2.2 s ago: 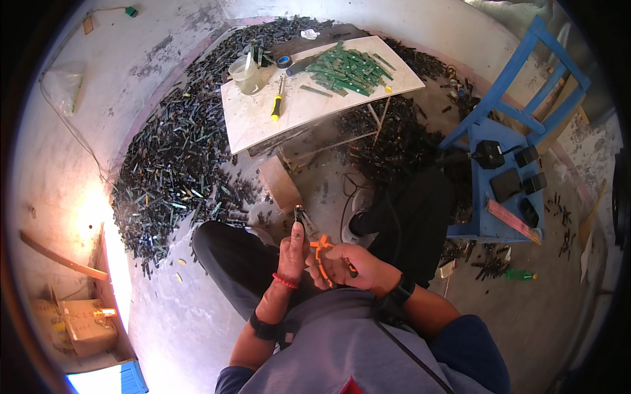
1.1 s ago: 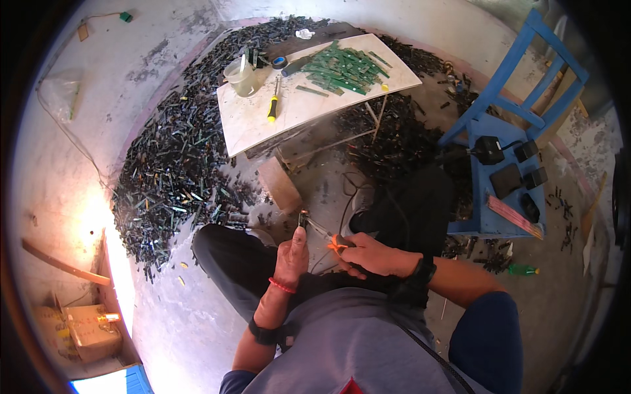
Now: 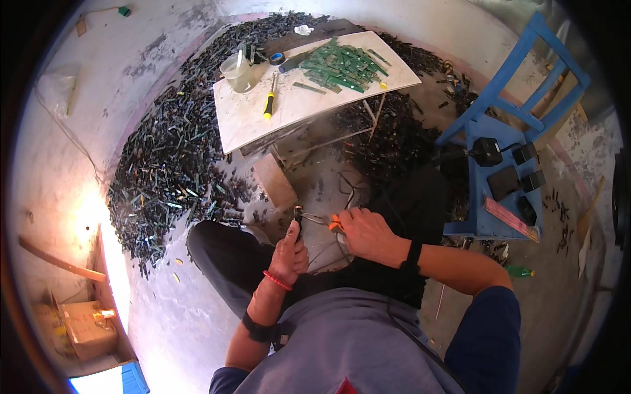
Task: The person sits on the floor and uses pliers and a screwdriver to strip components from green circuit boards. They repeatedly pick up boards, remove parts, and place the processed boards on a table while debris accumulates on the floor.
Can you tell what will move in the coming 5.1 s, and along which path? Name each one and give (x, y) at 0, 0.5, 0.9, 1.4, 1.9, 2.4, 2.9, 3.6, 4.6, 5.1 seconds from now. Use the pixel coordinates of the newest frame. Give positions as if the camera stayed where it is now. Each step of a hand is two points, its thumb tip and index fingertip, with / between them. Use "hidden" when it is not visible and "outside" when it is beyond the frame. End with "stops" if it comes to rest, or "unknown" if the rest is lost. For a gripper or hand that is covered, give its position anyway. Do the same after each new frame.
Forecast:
orange-handled needle-nose pliers: (333, 224) (338, 230) (329, 232) (336, 232) (337, 234) (318, 250) (315, 250) (318, 247) (322, 250) (321, 256)
right hand: (347, 234)/(348, 221) (350, 246)/(354, 233) (339, 247)/(345, 238) (343, 249)/(345, 253) (347, 250)/(350, 246) (329, 260)/(311, 269) (326, 259)/(301, 266) (332, 256)/(307, 265) (336, 261)/(311, 271) (338, 267)/(310, 276)

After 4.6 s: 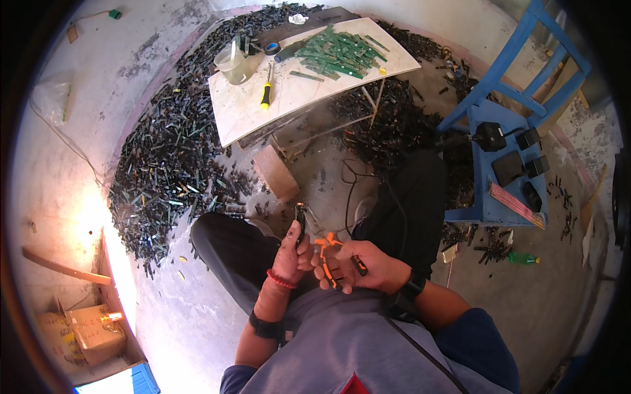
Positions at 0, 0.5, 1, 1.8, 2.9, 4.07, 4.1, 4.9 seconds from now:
orange-handled needle-nose pliers: (326, 241) (326, 247) (329, 242) (332, 238) (335, 235) (328, 218) (331, 221) (340, 228)
narrow black circuit board strip: (300, 220) (299, 221) (298, 220) (297, 219) (303, 220) (293, 203) (295, 205) (305, 218)
left hand: (293, 222)/(298, 251) (292, 222)/(296, 252) (289, 223)/(294, 254) (288, 222)/(292, 252) (297, 224)/(297, 252) (291, 213)/(295, 241) (291, 214)/(295, 242) (320, 231)/(314, 246)
right hand: (341, 252)/(316, 263) (343, 258)/(315, 269) (347, 254)/(321, 266) (346, 255)/(345, 248) (350, 250)/(351, 243) (343, 228)/(340, 220) (344, 232)/(342, 225) (352, 241)/(355, 231)

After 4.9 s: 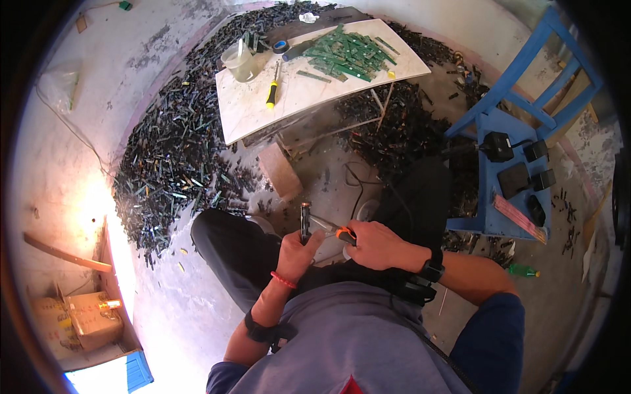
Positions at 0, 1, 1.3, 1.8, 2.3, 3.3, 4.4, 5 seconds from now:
orange-handled needle-nose pliers: (339, 231) (332, 266) (335, 251) (342, 229) (335, 236) (332, 236) (334, 222) (340, 224)
narrow black circuit board strip: (305, 220) (301, 238) (304, 227) (286, 230) (290, 231) (300, 232) (297, 230) (295, 227)
left hand: (319, 233)/(312, 248) (326, 242)/(321, 251) (318, 243)/(316, 251) (307, 242)/(298, 262) (310, 243)/(300, 262) (320, 242)/(308, 261) (317, 243)/(305, 261) (314, 240)/(303, 259)
right hand: (350, 246)/(354, 235) (346, 280)/(332, 287) (343, 271)/(340, 272) (358, 244)/(355, 233) (349, 251)/(347, 240) (348, 250)/(351, 240) (349, 227)/(348, 218) (353, 235)/(347, 222)

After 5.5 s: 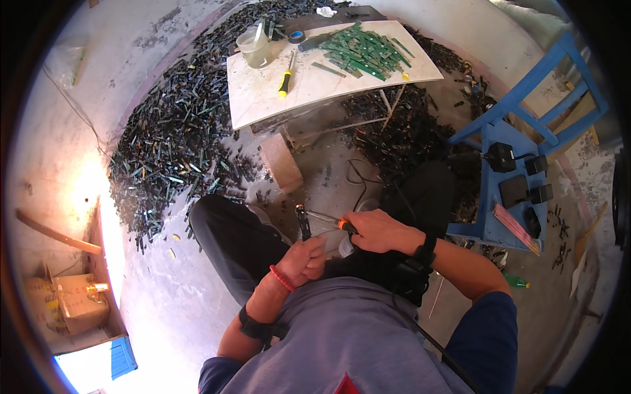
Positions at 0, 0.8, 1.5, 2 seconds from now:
right hand: (356, 236)/(351, 224) (355, 240)/(358, 235) (354, 245)/(360, 238) (356, 247)/(361, 243)

